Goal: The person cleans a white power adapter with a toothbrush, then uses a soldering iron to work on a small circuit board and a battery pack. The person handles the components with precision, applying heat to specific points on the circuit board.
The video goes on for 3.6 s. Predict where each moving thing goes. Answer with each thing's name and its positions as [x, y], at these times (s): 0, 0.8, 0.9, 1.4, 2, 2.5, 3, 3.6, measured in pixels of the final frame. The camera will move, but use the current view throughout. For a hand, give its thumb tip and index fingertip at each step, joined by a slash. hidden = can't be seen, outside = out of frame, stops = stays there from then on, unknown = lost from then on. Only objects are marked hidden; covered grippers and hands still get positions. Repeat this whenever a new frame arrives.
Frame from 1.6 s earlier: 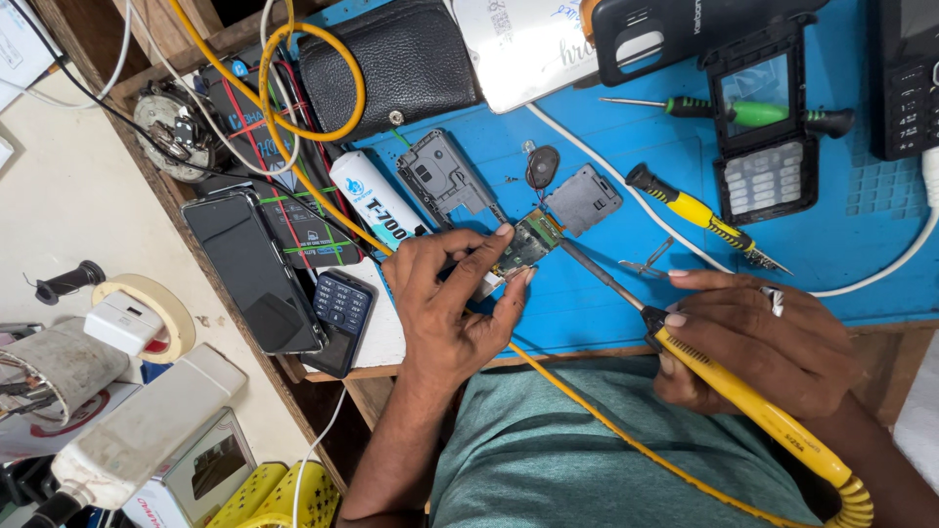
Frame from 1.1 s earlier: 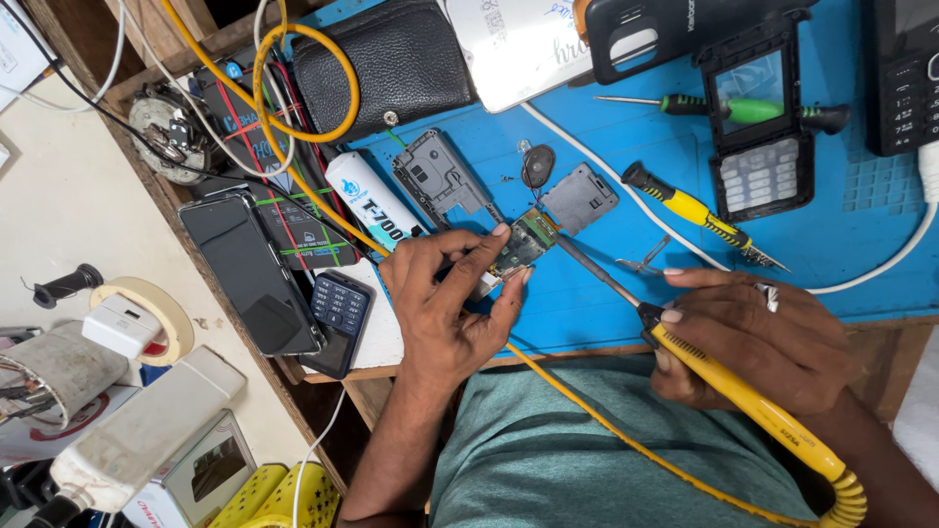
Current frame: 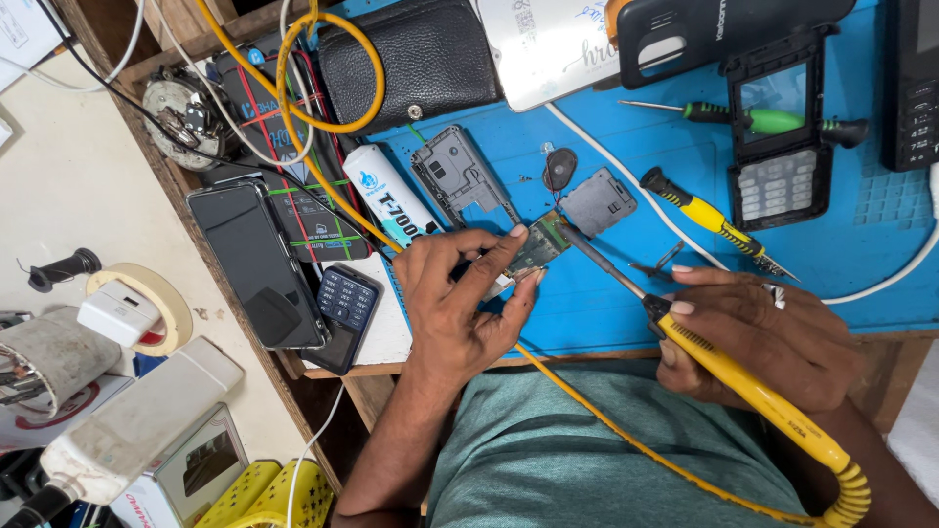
yellow soldering iron: [714, 364] [711, 363] [711, 363] [730, 360] [718, 358] [712, 356] [714, 357] [842, 265]
right hand: [657, 322]/[673, 304] [650, 332]/[671, 308] [650, 330]/[670, 307] [668, 321]/[691, 303] [660, 318]/[682, 302] [658, 319]/[677, 303] [662, 320]/[681, 306] [867, 289]/[849, 261]

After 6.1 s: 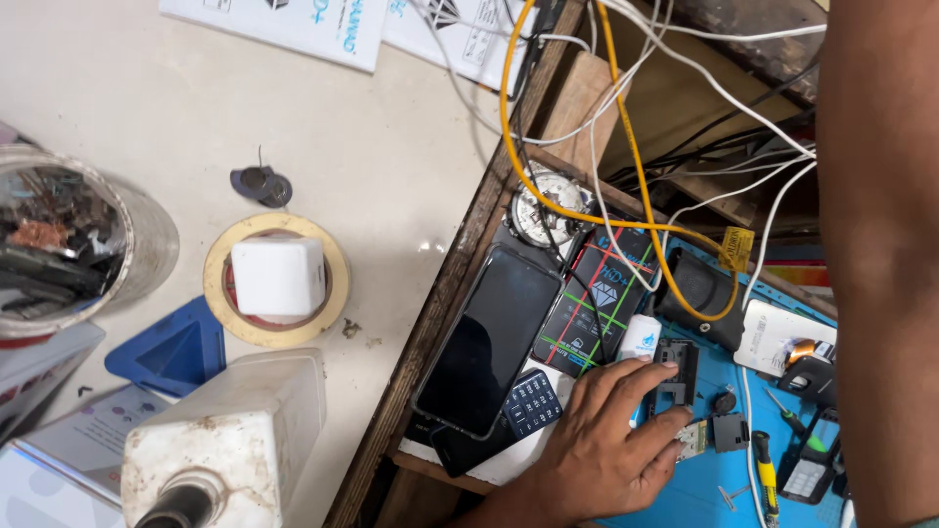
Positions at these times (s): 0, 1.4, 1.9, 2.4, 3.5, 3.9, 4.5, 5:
small phone circuit board: [690, 439] hidden [705, 457] [735, 476] [813, 516] stops
round flux tin: hidden hidden hidden [795, 312] [717, 466] [727, 475] [738, 471] [753, 466]
thin metal blade: [685, 507] [685, 507] [685, 507] [685, 507] [685, 507] [685, 507] [713, 522] [702, 519]
left hand: [675, 452]/[683, 418] [677, 474]/[685, 441] [686, 465]/[694, 443] [697, 462]/[692, 394] [736, 514]/[694, 414] [737, 524]/[711, 431] [750, 511]/[723, 425] [760, 501]/[742, 420]

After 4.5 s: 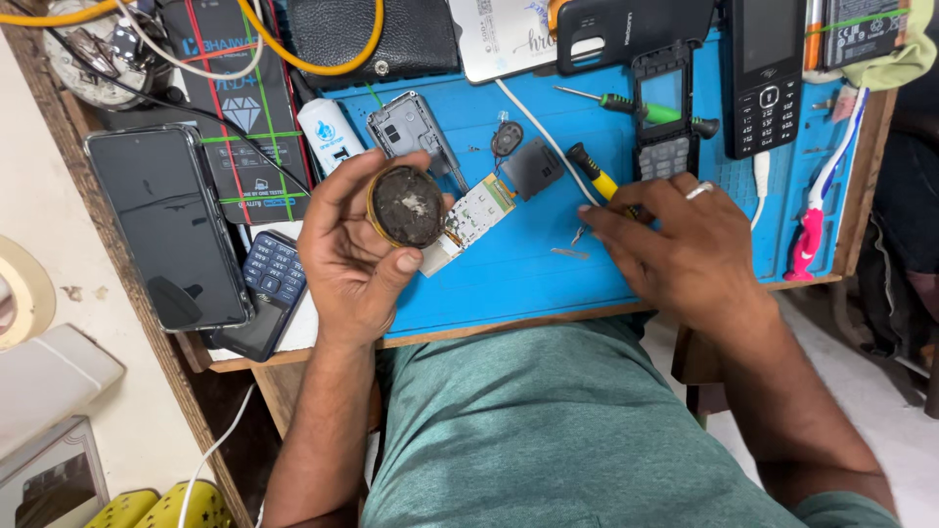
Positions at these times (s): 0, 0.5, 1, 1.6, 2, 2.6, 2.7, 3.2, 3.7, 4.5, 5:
round flux tin: [405, 207] [417, 191] [438, 198] [452, 210] [459, 212] [458, 213] [456, 211] [453, 211] [449, 212] stops
thin metal blade: [578, 233] [574, 235] [605, 218] [500, 190] [484, 199] [474, 209] [479, 205] [476, 205] [478, 205] [500, 192] [484, 204]
left hand: [416, 248]/[377, 160] [413, 233]/[400, 137] [447, 250]/[420, 142] [454, 261]/[444, 153] [464, 263]/[447, 160] [464, 264]/[446, 161] [463, 263]/[444, 159] [461, 263]/[444, 159] [460, 264]/[440, 162] [459, 263]/[433, 163] [455, 269]/[426, 168]
right hand: [609, 230]/[591, 213] [596, 242]/[599, 224] [612, 222]/[603, 207] [526, 188]/[523, 164] [499, 203]/[508, 194] [494, 219]/[496, 214] [497, 212]/[501, 209] [495, 215]/[499, 214] [502, 213]/[500, 214] [515, 202]/[521, 184] [505, 212]/[504, 203]

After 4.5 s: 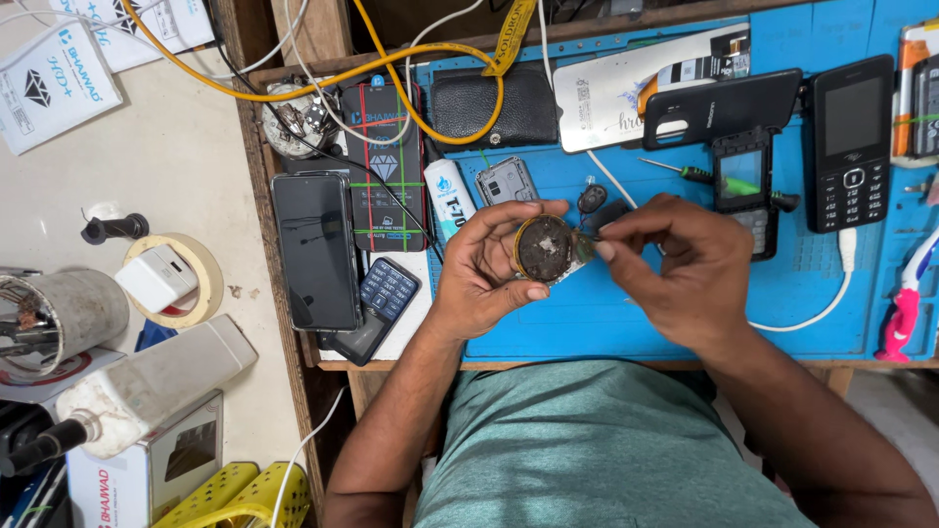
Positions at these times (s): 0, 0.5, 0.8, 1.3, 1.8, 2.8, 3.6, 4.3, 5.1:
round flux tin: [543, 248] [540, 251] [539, 255] [541, 253] [510, 234] hidden hidden hidden hidden
thin metal blade: [588, 238] [573, 246] [560, 256] [571, 257] [619, 225] [666, 283] [633, 251] [613, 246] [608, 256]
left hand: [548, 291]/[537, 209] [543, 296]/[530, 213] [546, 299]/[533, 216] [546, 296]/[532, 217] [530, 276]/[491, 191] unknown
right hand: [601, 246]/[608, 232] [592, 253]/[593, 245] [574, 257]/[575, 255] [584, 267]/[583, 254] [643, 240]/[636, 210] [692, 282]/[696, 271] [648, 261]/[652, 254] [622, 263]/[625, 254] [614, 269]/[617, 263]

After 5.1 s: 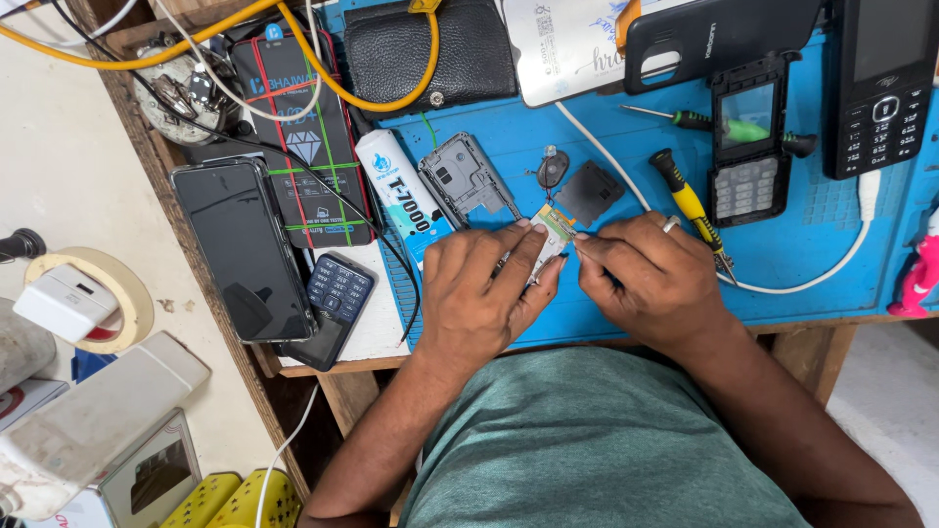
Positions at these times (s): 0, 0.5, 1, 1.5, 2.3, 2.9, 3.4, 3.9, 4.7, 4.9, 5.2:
small phone circuit board: [547, 241] [545, 242] [546, 243] [548, 242] [546, 241] [554, 239] [569, 235] [557, 214] hidden hidden hidden
thin metal blade: [571, 232] [572, 229] [574, 232] [578, 235] [614, 236] [826, 207] hidden hidden hidden hidden hidden
left hand: [561, 265]/[542, 232] [561, 268]/[539, 236] [560, 266]/[539, 235] [561, 265]/[539, 237] [557, 266]/[538, 239] [574, 262]/[555, 233] [579, 287]/[565, 244] [559, 281]/[552, 232] [553, 283]/[538, 239] [556, 281]/[539, 229] [577, 294]/[525, 193]
right hand: [579, 246]/[582, 240] [582, 245]/[584, 239] [583, 244]/[585, 238] [589, 250]/[594, 246] [638, 251]/[643, 246] [859, 227]/[856, 214] [810, 150]/[856, 101] outside unknown

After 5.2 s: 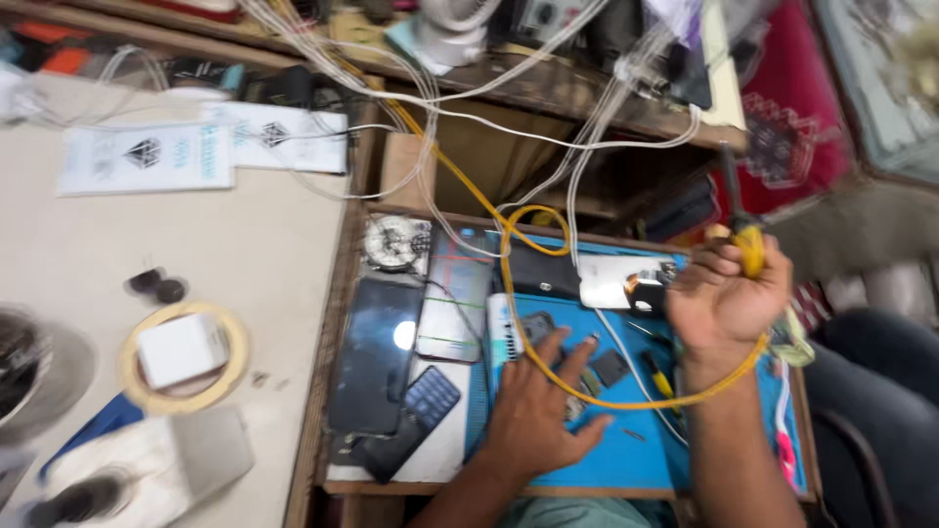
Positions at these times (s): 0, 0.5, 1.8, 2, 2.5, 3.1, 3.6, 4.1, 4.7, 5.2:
yellow soldering iron: [748, 243] [755, 325] [703, 459] [697, 463] [693, 466] [690, 464] [690, 459] [693, 465] stops
small phone circuit board: hidden [605, 384] [593, 387] [592, 386] [590, 387] [589, 386] [588, 387] stops
left hand: [602, 424]/[587, 343] [597, 390]/[571, 344] [597, 404]/[593, 365] [598, 404]/[594, 365] [596, 406]/[593, 366] [592, 405]/[592, 365] [590, 406]/[592, 366] [587, 406]/[589, 364] stops
right hand: [776, 239]/[745, 249] [792, 343]/[763, 320] [680, 440]/[685, 434] [670, 445]/[677, 435] [667, 448]/[675, 440] [662, 448]/[672, 437] [663, 444]/[672, 434] [671, 449]/[675, 439] [671, 452]/[677, 443] [667, 458]/[675, 445]

